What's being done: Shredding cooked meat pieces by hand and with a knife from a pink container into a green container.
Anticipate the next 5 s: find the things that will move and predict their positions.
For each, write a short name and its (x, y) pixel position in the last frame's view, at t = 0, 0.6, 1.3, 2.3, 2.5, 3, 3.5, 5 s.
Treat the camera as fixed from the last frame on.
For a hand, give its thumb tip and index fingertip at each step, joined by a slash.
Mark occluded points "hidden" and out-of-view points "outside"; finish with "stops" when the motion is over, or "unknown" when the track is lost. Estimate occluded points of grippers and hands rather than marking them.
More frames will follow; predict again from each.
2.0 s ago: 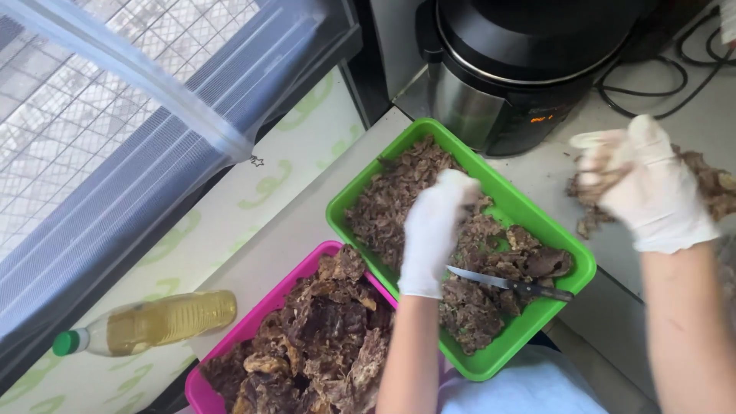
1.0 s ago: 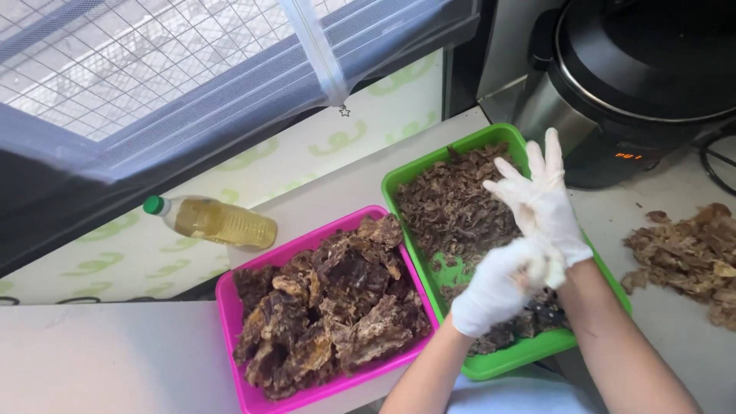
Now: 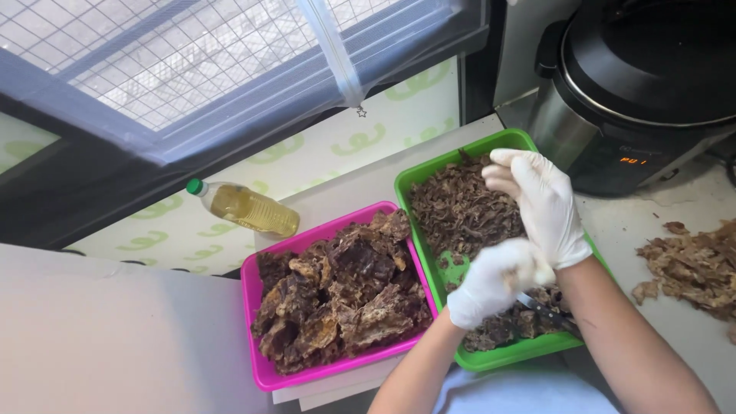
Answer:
small strip of cooked meat: (513, 277) (478, 213) (489, 240) (500, 226) (481, 233) (503, 201) (515, 206) (495, 212)
left hand: (529, 271)/(524, 274) (446, 200)/(481, 213) (437, 235)/(497, 214) (497, 239)/(491, 241) (461, 218)/(459, 219) (480, 202)/(483, 206) (514, 219)/(508, 215) (497, 216)/(493, 208)
right hand: (519, 164)/(507, 164) (480, 294)/(480, 299) (487, 256)/(491, 234) (504, 245)/(502, 243) (513, 259)/(514, 259) (530, 207)/(518, 195) (512, 214)/(505, 211) (506, 217)/(502, 211)

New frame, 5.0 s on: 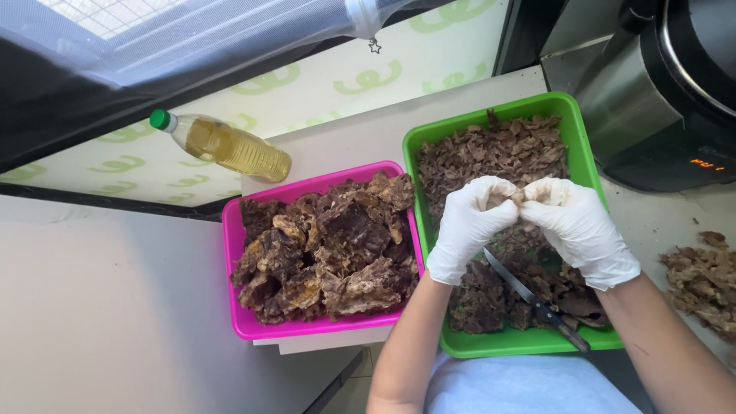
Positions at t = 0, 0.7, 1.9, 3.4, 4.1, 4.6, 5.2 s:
small strip of cooked meat: (514, 197) (511, 180) (512, 173) (513, 156) (485, 152) hidden hidden
chunk of cooked meat: hidden hidden hidden hidden (545, 232) (538, 233) (551, 217)
left hand: (514, 203)/(513, 193) (509, 190)/(507, 189) (508, 180)/(502, 194) (509, 168)/(507, 154) (480, 158)/(481, 144) (496, 169)/(493, 153) (531, 225)/(531, 205)
right hand: (525, 204)/(522, 196) (518, 186)/(514, 178) (520, 176)/(518, 170) (516, 161)/(520, 150) (526, 164)/(520, 151) (546, 244)/(542, 219) (573, 194)/(548, 206)

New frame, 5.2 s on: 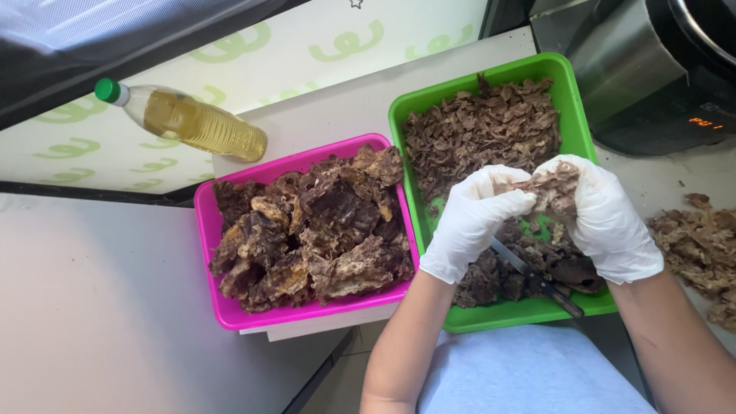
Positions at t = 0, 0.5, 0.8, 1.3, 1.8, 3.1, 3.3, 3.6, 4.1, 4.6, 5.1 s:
chunk of cooked meat: (549, 190) (543, 205) (581, 209) (548, 200) (545, 208) (573, 237) (595, 234) (632, 243) (614, 236) (732, 274) (704, 293)
left hand: (527, 199)/(526, 178) (506, 197)/(509, 192) (444, 180)/(447, 174) (516, 202)/(515, 189) (506, 193)/(519, 186) (461, 169)/(469, 173) (470, 155)/(476, 164) (479, 140)/(483, 145) (518, 165)/(516, 169) (687, 221)/(662, 216) (735, 226)/(705, 225)
right hand: (568, 165)/(543, 178) (576, 166)/(554, 167) (595, 171)/(579, 185) (532, 211)/(537, 188) (552, 194)/(547, 188) (568, 216)/(557, 220) (592, 212)/(575, 221) (629, 218)/(606, 222) (610, 217)/(591, 206) outside/(727, 251) (703, 267)/(701, 282)

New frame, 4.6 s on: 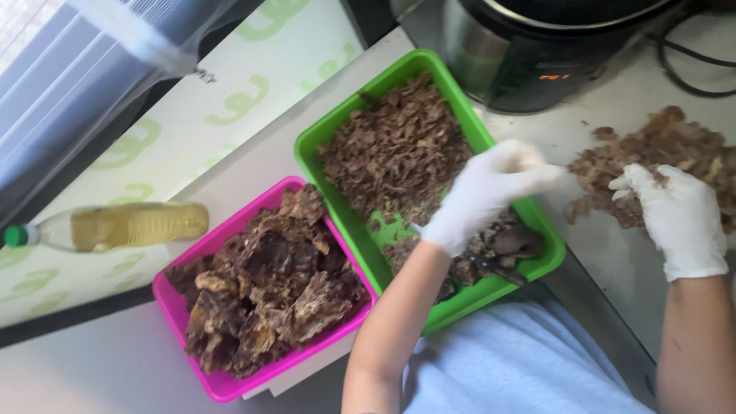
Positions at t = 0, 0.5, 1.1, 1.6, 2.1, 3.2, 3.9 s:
chunk of cooked meat: (633, 201) (628, 221) (633, 224) (554, 187) (410, 214) (387, 205) (369, 206)
left hand: (553, 176)/(537, 176) (627, 153)/(611, 156) (584, 114)/(581, 136) (538, 183)/(531, 149) (406, 228)/(402, 204) (380, 213)/(379, 206) (358, 210)/(357, 190)
right hand: (630, 171)/(628, 178) (621, 196)/(630, 209) (634, 200)/(623, 207) (564, 163)/(542, 164) (435, 177)/(400, 172) (423, 191)/(419, 191) (399, 175)/(402, 168)

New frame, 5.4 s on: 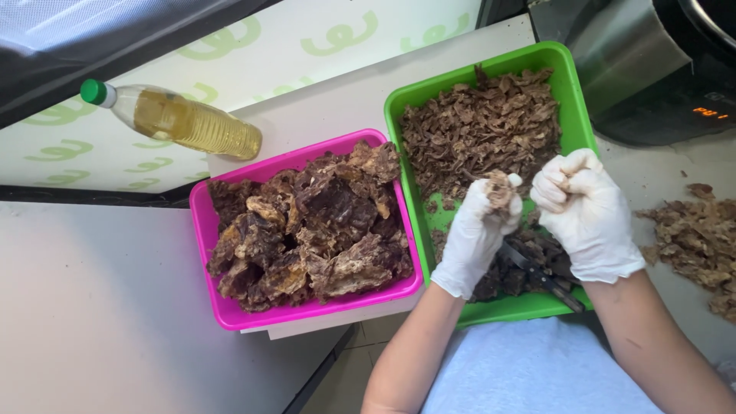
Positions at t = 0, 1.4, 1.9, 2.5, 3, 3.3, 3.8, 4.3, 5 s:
chunk of cooked meat: (498, 193) (545, 199) (569, 224) (530, 218) (464, 196) (475, 192) (475, 183) (461, 156) (445, 163)
left hand: (498, 187)/(512, 191) (544, 197)/(546, 201) (562, 236)/(554, 210) (515, 214)/(539, 209) (477, 191)/(476, 194) (519, 195)/(504, 183) (511, 185)/(507, 176) (499, 159)/(488, 145) (474, 163)/(464, 153)
right hand: (568, 181)/(574, 178) (691, 229)/(713, 215) (568, 233)/(573, 203) (554, 200)/(543, 200) (550, 171)/(544, 161) (528, 178)/(524, 170) (541, 156)/(535, 162) (513, 166)/(506, 150) (527, 126)/(533, 118)

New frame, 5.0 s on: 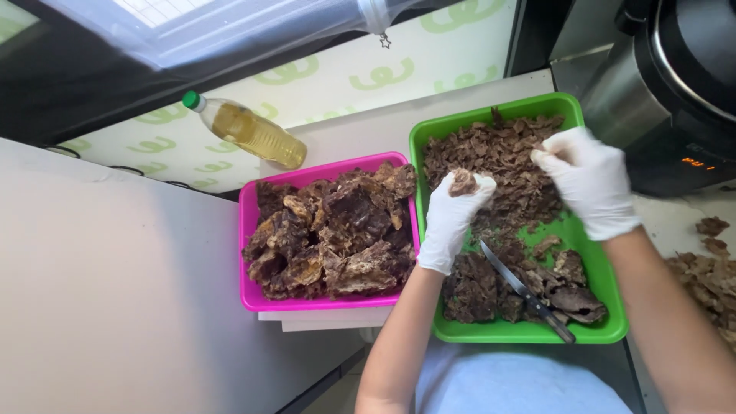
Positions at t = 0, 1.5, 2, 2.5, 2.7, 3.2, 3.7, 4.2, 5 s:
small knife with dark handle: (526, 293) (526, 293) (526, 293) (521, 251) (570, 207) (519, 181) (529, 184) (473, 224) (466, 225)
chunk of cooked meat: (462, 183) (478, 205) (487, 207) (457, 201) (468, 242) (497, 305) (437, 220) (461, 215) (466, 212)
left hand: (488, 184)/(481, 176) (472, 213)/(480, 205) (484, 204)/(496, 200) (459, 209)/(468, 191) (502, 268)/(490, 257) (507, 307)/(512, 295) (468, 226)/(458, 223) (441, 192)/(463, 200) (441, 190)/(464, 202)
right hand: (537, 155)/(543, 149) (471, 219)/(482, 211) (496, 269)/(513, 266) (518, 268)/(531, 277) (539, 227)/(540, 242) (490, 196)/(485, 191) (524, 207)/(504, 230) (474, 267)/(476, 220) (470, 269)/(471, 223)

